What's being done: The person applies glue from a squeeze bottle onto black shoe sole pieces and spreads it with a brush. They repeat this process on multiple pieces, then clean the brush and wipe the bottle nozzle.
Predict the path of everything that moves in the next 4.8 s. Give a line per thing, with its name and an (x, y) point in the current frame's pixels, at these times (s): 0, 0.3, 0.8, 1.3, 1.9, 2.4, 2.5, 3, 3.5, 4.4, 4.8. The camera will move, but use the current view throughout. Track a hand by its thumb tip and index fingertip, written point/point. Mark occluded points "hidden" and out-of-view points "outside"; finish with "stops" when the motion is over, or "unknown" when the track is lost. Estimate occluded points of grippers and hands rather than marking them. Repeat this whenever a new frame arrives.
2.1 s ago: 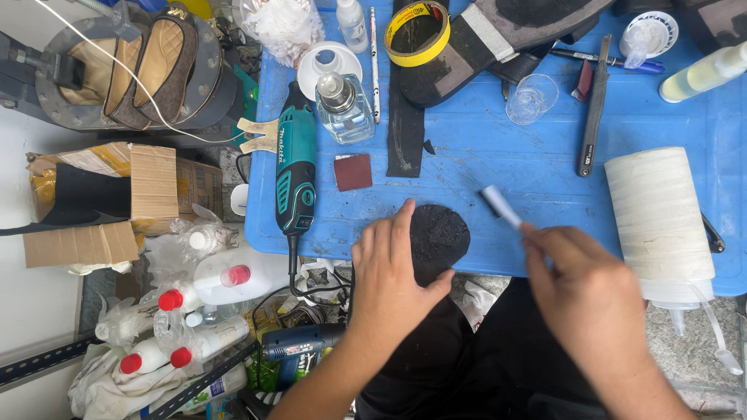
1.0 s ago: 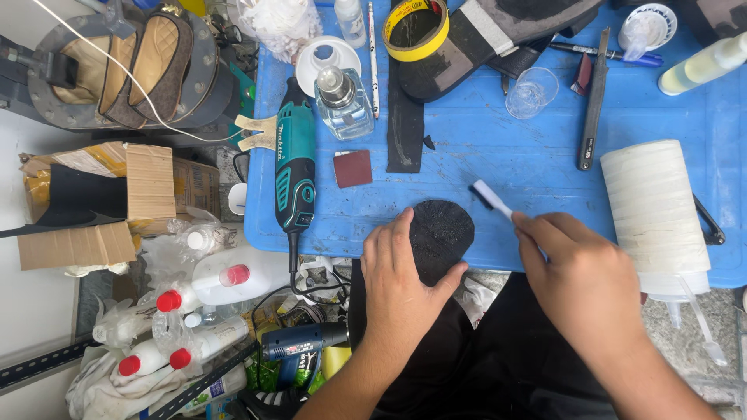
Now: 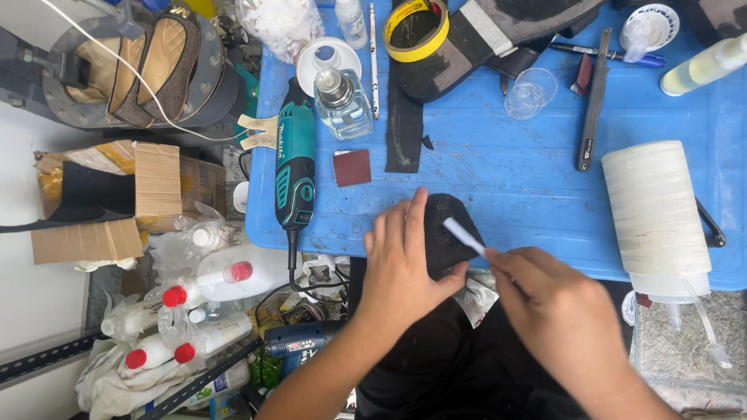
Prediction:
black rubber heel piece: (448, 233) (450, 234) (448, 237) (544, 285) outside outside outside outside outside stops
white toothbrush with black bristles: (484, 252) (514, 230) (481, 227) (655, 306) outside outside outside outside outside outside (737, 240)
large white squeeze bottle: (656, 220) (656, 220) (656, 220) (656, 220) (656, 220) (656, 220) (656, 220) (656, 220) (642, 212) (706, 76) (692, 79)
left hand: (463, 268)/(421, 188) (465, 267)/(412, 194) (463, 271)/(414, 195) (530, 324)/(503, 237) outside (696, 366)/(723, 324) (672, 335)/(695, 309) (555, 266)/(564, 256) (650, 220)/(723, 209) outside outside/(741, 32)
right hand: (496, 273)/(493, 255) (512, 249)/(513, 239) (489, 243)/(488, 231) (614, 324)/(594, 294) outside/(702, 404) outside outside outside outside outside (736, 260)/(741, 243)

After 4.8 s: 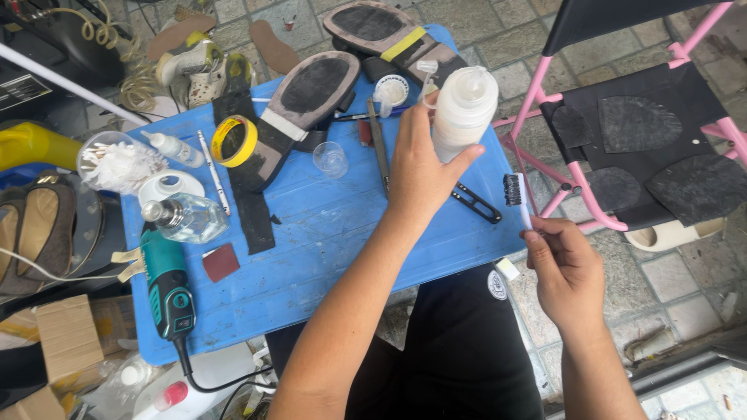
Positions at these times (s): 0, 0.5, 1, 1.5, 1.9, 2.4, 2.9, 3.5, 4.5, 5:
white toothbrush with black bristles: (526, 222) (511, 239) (321, 342) (245, 401) (265, 378) (269, 376) (297, 380) (331, 368) (362, 336) (329, 385)
large white squeeze bottle: (463, 114) (471, 144) stops
white tissue: hidden hidden hidden hidden hidden outside outside (300, 362) (335, 372) outside
left hand: (483, 149)/(440, 93) (413, 221)/(384, 181) outside outside/(310, 414) (302, 368)/(302, 368) outside outside/(209, 414) (301, 357)/(289, 340) (308, 337)/(304, 317) (258, 405)/(258, 400)
right hand: (532, 237)/(530, 223) (516, 253)/(516, 246) (332, 350)/(323, 341) (255, 405)/(241, 397) (271, 381)/(260, 371) (278, 379)/(266, 369) (308, 383)/(295, 372) (337, 372)/(328, 359) (375, 352)/(365, 336) (343, 396)/(329, 384)

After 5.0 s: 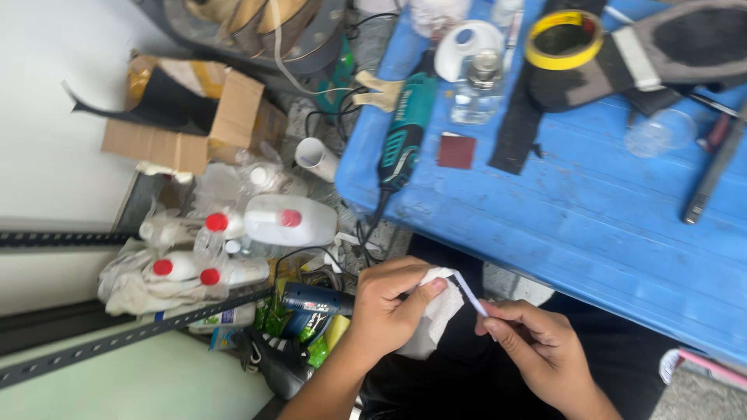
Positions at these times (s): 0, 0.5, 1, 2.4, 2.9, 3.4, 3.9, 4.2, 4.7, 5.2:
white toothbrush with black bristles: (481, 310) (398, 293) (360, 298) (451, 305) (477, 250) (650, 362) outside (621, 344) (595, 343) (596, 353)
white tissue: (433, 310) (369, 289) (308, 307) hidden hidden hidden (331, 240) stops
white cylindrical holder: (315, 159) (315, 159) (315, 159) (316, 155) (268, 196) (443, 333) (587, 345) (601, 353) stops
left hand: (442, 284)/(440, 279) (349, 273)/(353, 255) (333, 298)/(329, 302) (330, 163)/(294, 139) (288, 210)/(213, 181) (453, 369)/(397, 288) (585, 387)/(582, 304) (602, 394)/(607, 330) (598, 391)/(604, 328) (604, 390)/(605, 324)
right hand: (492, 329)/(482, 309) (404, 309)/(396, 291) (365, 307)/(360, 285) (481, 310)/(474, 292) (543, 256)/(529, 247) outside/(746, 405) outside (634, 387)/(634, 348) (611, 388)/(603, 345) (670, 377)/(642, 356)

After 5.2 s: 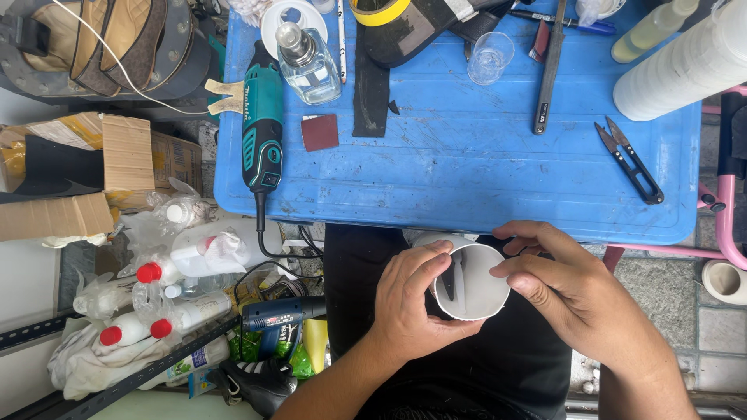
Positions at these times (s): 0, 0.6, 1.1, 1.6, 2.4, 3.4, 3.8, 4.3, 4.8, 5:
white toothbrush with black bristles: (459, 283) (416, 307) hidden hidden hidden hidden hidden hidden hidden hidden
large white squeeze bottle: (684, 68) (684, 68) (684, 68) (684, 68) (684, 68) outside (514, 250) (326, 297) (306, 279) (311, 287)
white cylindrical holder: (468, 279) (413, 301) (89, 335) (185, 178) (220, 193) (228, 205) (232, 211) stops
left hand: (484, 311)/(444, 257) (433, 336)/(375, 264) (162, 339)/(4, 337) (216, 185)/(162, 172) (240, 201)/(197, 196) (86, 248)/(73, 236) (380, 233)/(384, 224) (330, 327)/(296, 270) (192, 332)/(199, 328) (273, 305)/(271, 294)
right hand: (508, 285)/(495, 273) (494, 294)/(471, 281) (391, 284)/(374, 280) (361, 274)/(350, 269) (414, 255)/(406, 246) (726, 101)/outside (502, 284)/(534, 207) (345, 356)/(335, 259) (304, 322)/(286, 273) (311, 325)/(287, 272)

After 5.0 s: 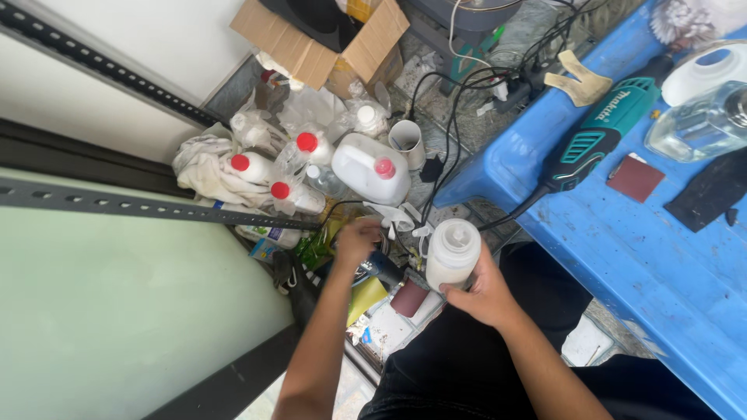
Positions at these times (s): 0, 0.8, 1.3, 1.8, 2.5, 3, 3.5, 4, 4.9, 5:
large white squeeze bottle: (452, 255) (500, 298) (587, 374) outside outside outside outside outside outside outside
white tissue: (392, 217) (422, 241) (602, 318) (671, 380) outside outside outside (521, 232) (378, 165) (393, 190)
left hand: (375, 232)/(378, 222) (418, 227)/(409, 217) (604, 325)/(624, 291) (741, 375)/outside outside outside outside (537, 206)/(553, 182) (362, 150)/(365, 136) (367, 145)/(368, 138)
right hand: (444, 289)/(455, 231) (510, 322)/(494, 252) (616, 382)/(550, 310) outside/(649, 355) outside/(671, 357) outside/(682, 363) (672, 399)/outside (683, 416)/(723, 362) outside outside

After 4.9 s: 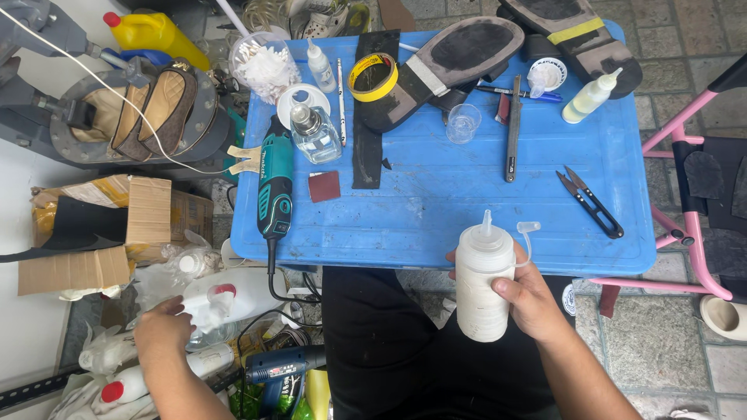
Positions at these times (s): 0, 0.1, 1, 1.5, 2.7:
large white squeeze bottle: (483, 283) (487, 284) (651, 305) (643, 304) outside
white tissue: (208, 309) (233, 316) hidden hidden hidden
blue plastic table: (446, 154) (446, 154) (442, 157) (443, 154) (432, 139)
left hand: (185, 311)/(182, 298) (179, 307)/(179, 301) (226, 216)/(246, 212) (225, 212)/(242, 208) (218, 187)/(218, 174)
right hand: (495, 280)/(471, 239) (500, 286)/(476, 241) (698, 304)/(676, 249) (680, 309)/(658, 249) outside

